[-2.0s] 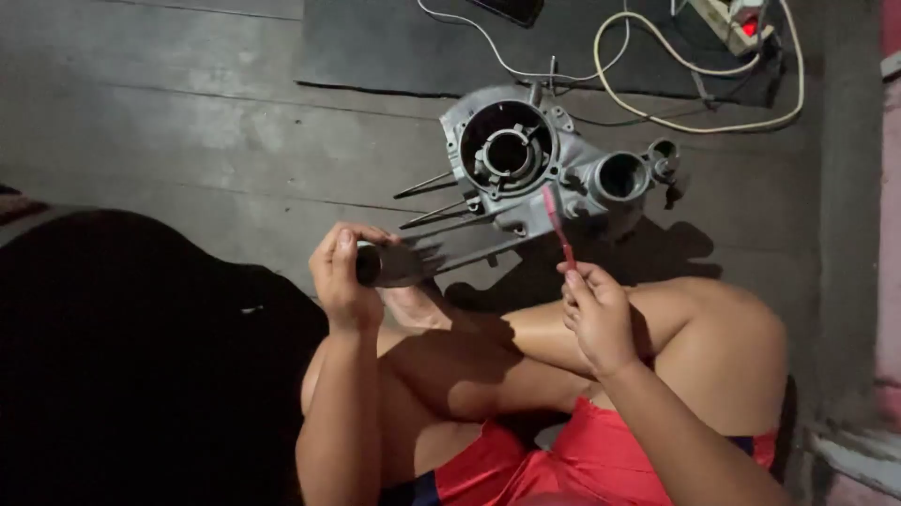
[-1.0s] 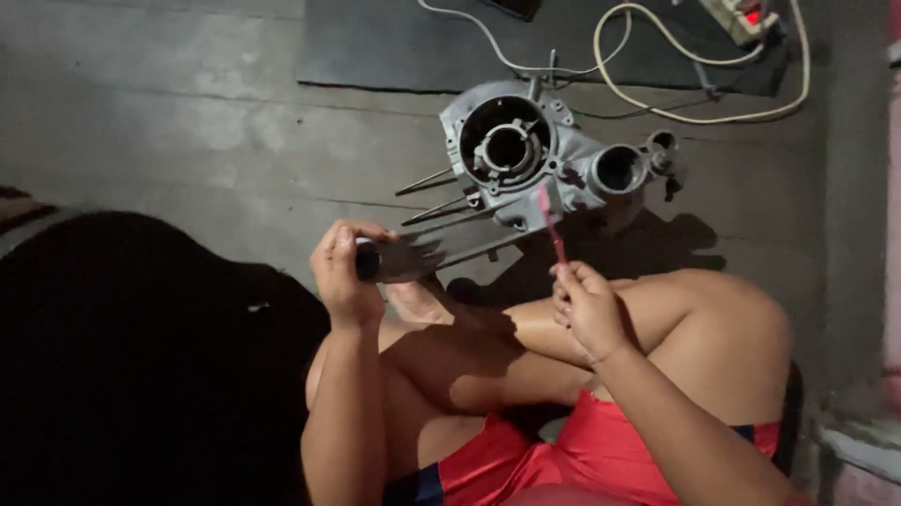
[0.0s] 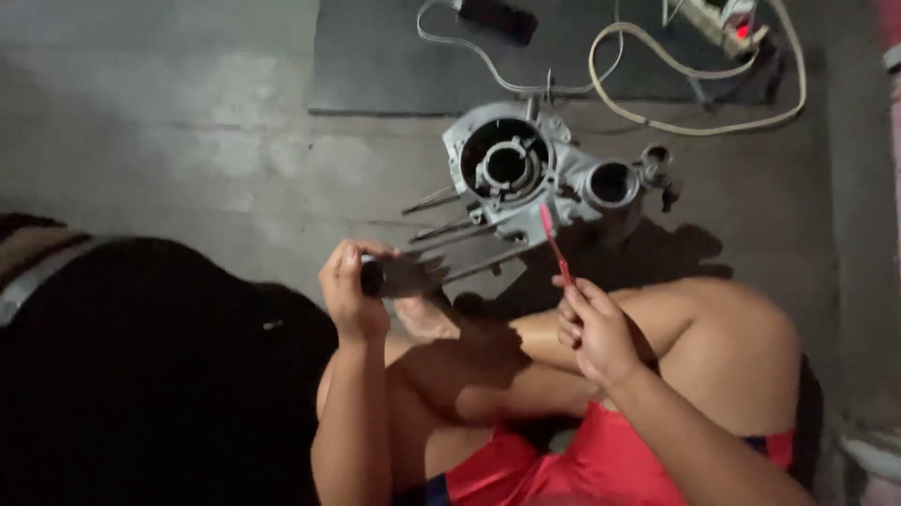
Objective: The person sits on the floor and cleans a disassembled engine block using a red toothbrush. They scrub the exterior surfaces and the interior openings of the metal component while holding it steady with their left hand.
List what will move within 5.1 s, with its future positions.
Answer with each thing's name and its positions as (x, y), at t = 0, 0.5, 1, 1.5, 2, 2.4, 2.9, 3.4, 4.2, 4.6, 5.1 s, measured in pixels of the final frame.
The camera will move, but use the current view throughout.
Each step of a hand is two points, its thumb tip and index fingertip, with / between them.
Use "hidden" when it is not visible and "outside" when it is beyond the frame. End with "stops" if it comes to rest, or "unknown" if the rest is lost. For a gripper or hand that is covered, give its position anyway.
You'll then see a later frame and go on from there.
red toothbrush: (560, 259) (555, 265) (555, 266) (564, 267) (559, 267) (562, 269) (565, 262) (664, 238) (658, 217) (643, 215) (647, 217)
left hand: (347, 247)/(386, 255) (346, 248)/(385, 258) (344, 241)/(381, 251) (345, 242)/(382, 253) (341, 240)/(380, 251) (339, 237)/(377, 250) (341, 243)/(380, 254) (349, 250)/(380, 253) (305, 251)/(358, 256) (320, 245)/(364, 255) (330, 238)/(370, 243)
right hand: (571, 286)/(558, 283) (562, 289)/(555, 292) (566, 290)/(555, 291) (577, 294)/(567, 296) (572, 292)/(563, 294) (572, 293)/(568, 294) (573, 284)/(566, 279) (696, 246)/(695, 233) (673, 215)/(679, 209) (657, 214)/(666, 210) (658, 221)/(665, 215)

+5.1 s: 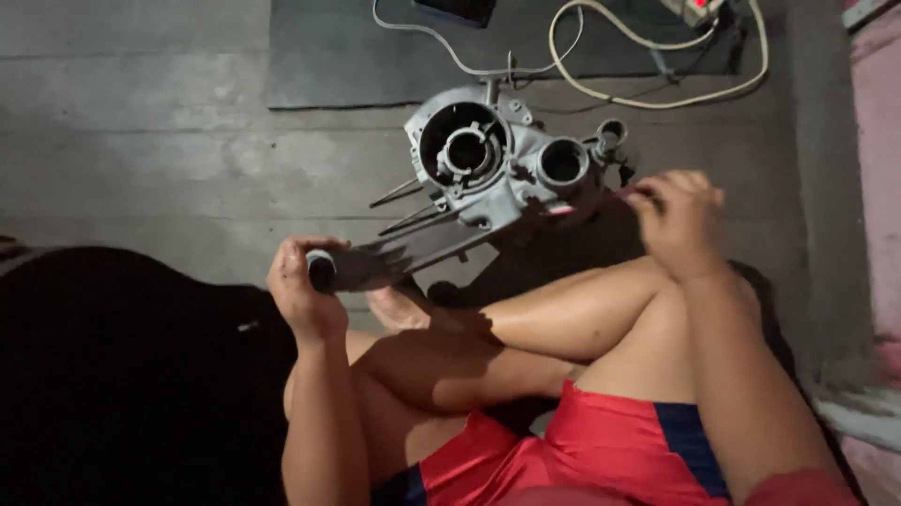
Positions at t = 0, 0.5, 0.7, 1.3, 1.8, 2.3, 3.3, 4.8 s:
red toothbrush: (617, 195) (635, 179) (607, 196) (621, 202) (593, 205) (623, 198) (614, 188) (664, 166)
left hand: (288, 245)/(334, 246) (285, 243)/(327, 244) (285, 243)/(327, 243) (292, 247)/(324, 248) (294, 244)/(328, 245) (288, 249)/(322, 249) (278, 250)/(311, 245) (332, 260)/(341, 248)
right hand: (628, 199)/(635, 192) (658, 180)/(655, 178) (625, 199)/(624, 196) (638, 200)/(648, 187) (619, 207)/(623, 194) (651, 195)/(662, 182) (637, 187)/(646, 174) (622, 202)/(632, 142)

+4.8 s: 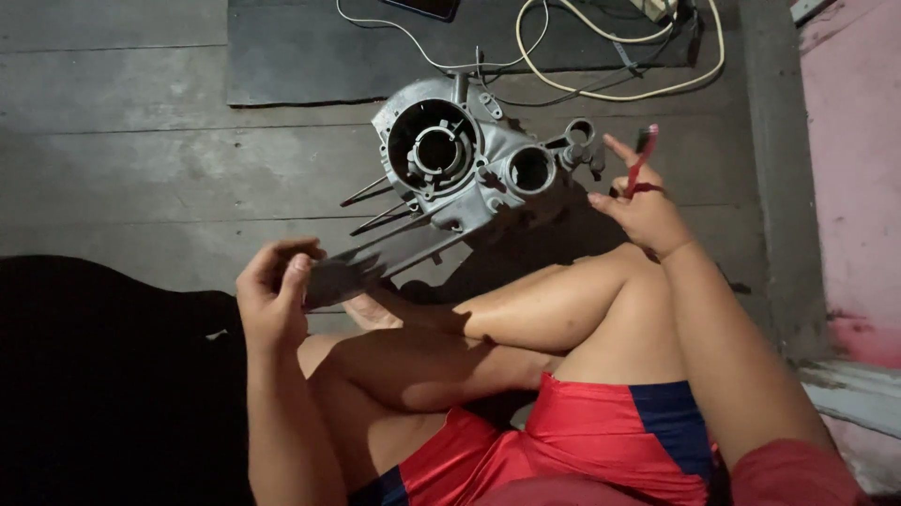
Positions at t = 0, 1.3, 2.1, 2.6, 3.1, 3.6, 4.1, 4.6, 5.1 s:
red toothbrush: (636, 166) (618, 199) (584, 183) (585, 184) (662, 162) (657, 148) (648, 147) stops
left hand: (304, 260)/(313, 247) (271, 248)/(285, 241) (275, 249)/(290, 243) (277, 251)/(294, 245) (279, 258)/(285, 242) (508, 262)/(498, 245) (515, 239)/(516, 239) (513, 240)/(522, 245) (516, 247)/(523, 243)
right hand: (597, 200)/(607, 141) (587, 250)/(593, 211) (587, 216)/(601, 192) (589, 209)/(603, 186) (625, 191)/(618, 163) (628, 180)/(611, 159) (621, 179)/(601, 167) stops

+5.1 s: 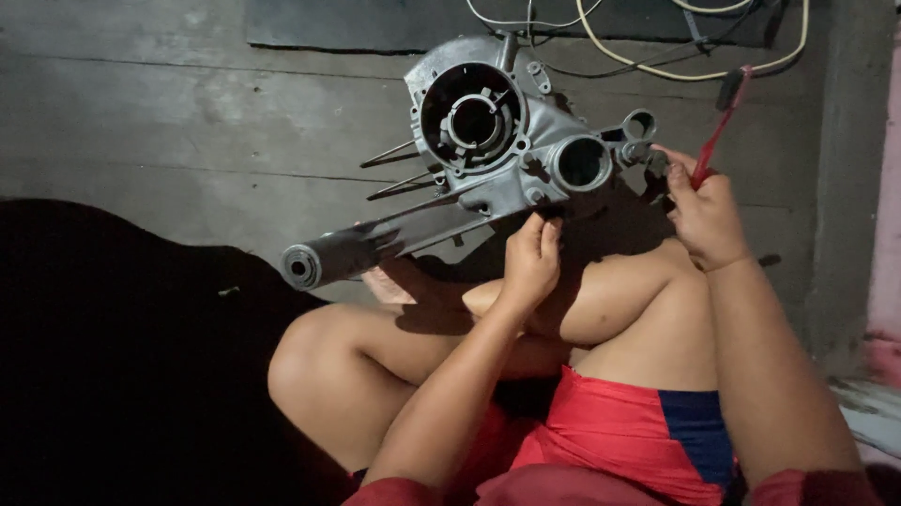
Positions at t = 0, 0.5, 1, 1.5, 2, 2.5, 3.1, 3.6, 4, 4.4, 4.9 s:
red toothbrush: (714, 136) (728, 133) (724, 131) (748, 153) (411, 264) (433, 262) (427, 252) (437, 246) (476, 228) (449, 247) (450, 244)
gray metal engine block: (491, 167) (496, 161) (496, 161) (496, 161) (499, 160) (495, 148) (502, 147) (497, 155) (493, 154) (491, 157) (497, 159)
left hand: (552, 228)/(559, 225) (480, 255)/(438, 250) (494, 261)/(455, 241) (316, 287)/(262, 250) (303, 181)/(325, 197) (279, 198)/(317, 209) (301, 196)/(336, 205) (328, 240)/(355, 235) (304, 221)/(337, 222) (312, 240)/(346, 236) (318, 239)/(347, 238)
right hand: (674, 166)/(652, 153) (688, 165)/(670, 145) (693, 170)/(675, 149) (710, 194)/(710, 183) (458, 307)/(451, 300) (450, 294)/(437, 251) (450, 300)/(431, 256) (465, 287)/(441, 244) (490, 264)/(480, 221) (473, 290)/(452, 251) (474, 293)/(457, 254)

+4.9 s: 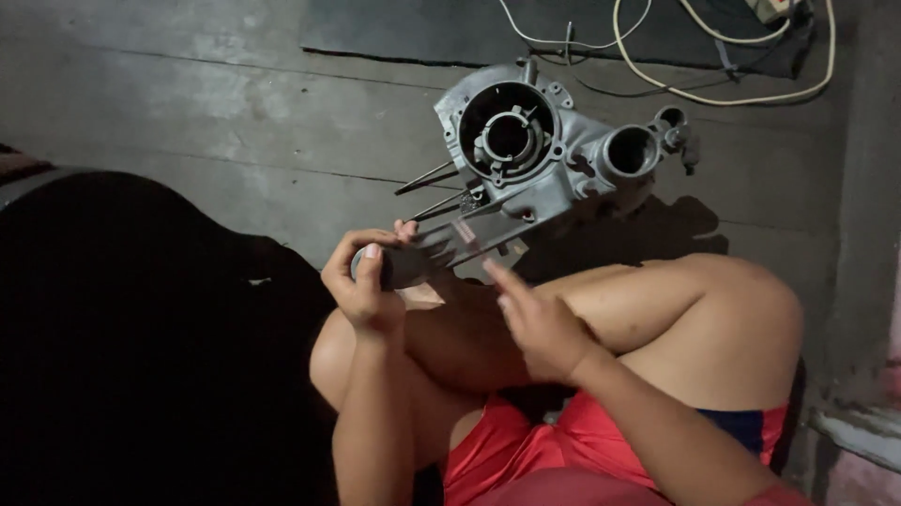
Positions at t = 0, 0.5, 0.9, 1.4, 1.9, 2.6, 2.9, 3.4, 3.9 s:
red toothbrush: (483, 256) (521, 241) (477, 281) (477, 268) (504, 260) (494, 272) (495, 274) (513, 263) (539, 248)
right hand: (504, 304)/(489, 266) (540, 287)/(527, 247) (499, 320)/(487, 284) (501, 312)/(486, 274) (514, 308)/(507, 266) (512, 312)/(507, 289) (515, 311)/(515, 294) (528, 302)/(528, 284) (553, 284)/(553, 269)

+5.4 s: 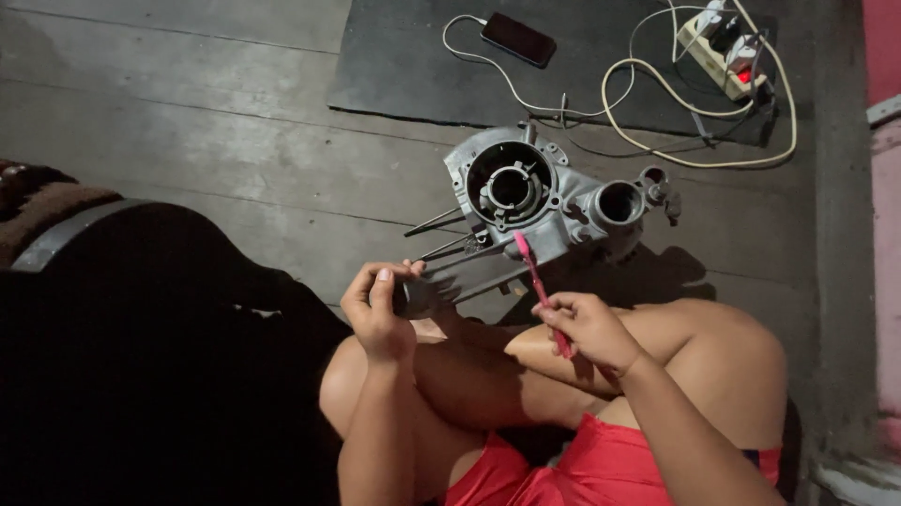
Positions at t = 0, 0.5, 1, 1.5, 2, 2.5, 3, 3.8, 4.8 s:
red toothbrush: (542, 295) (549, 289) (537, 293) (553, 281) (618, 296) (622, 296) (612, 273) (602, 242) (621, 282)
right hand: (547, 312)/(541, 317) (547, 309)/(542, 311) (537, 313)/(537, 318) (550, 302)/(547, 306) (623, 320)/(614, 322) (625, 316)/(619, 321) (617, 291)/(609, 294) (608, 254)/(600, 260) (631, 302)/(619, 309)

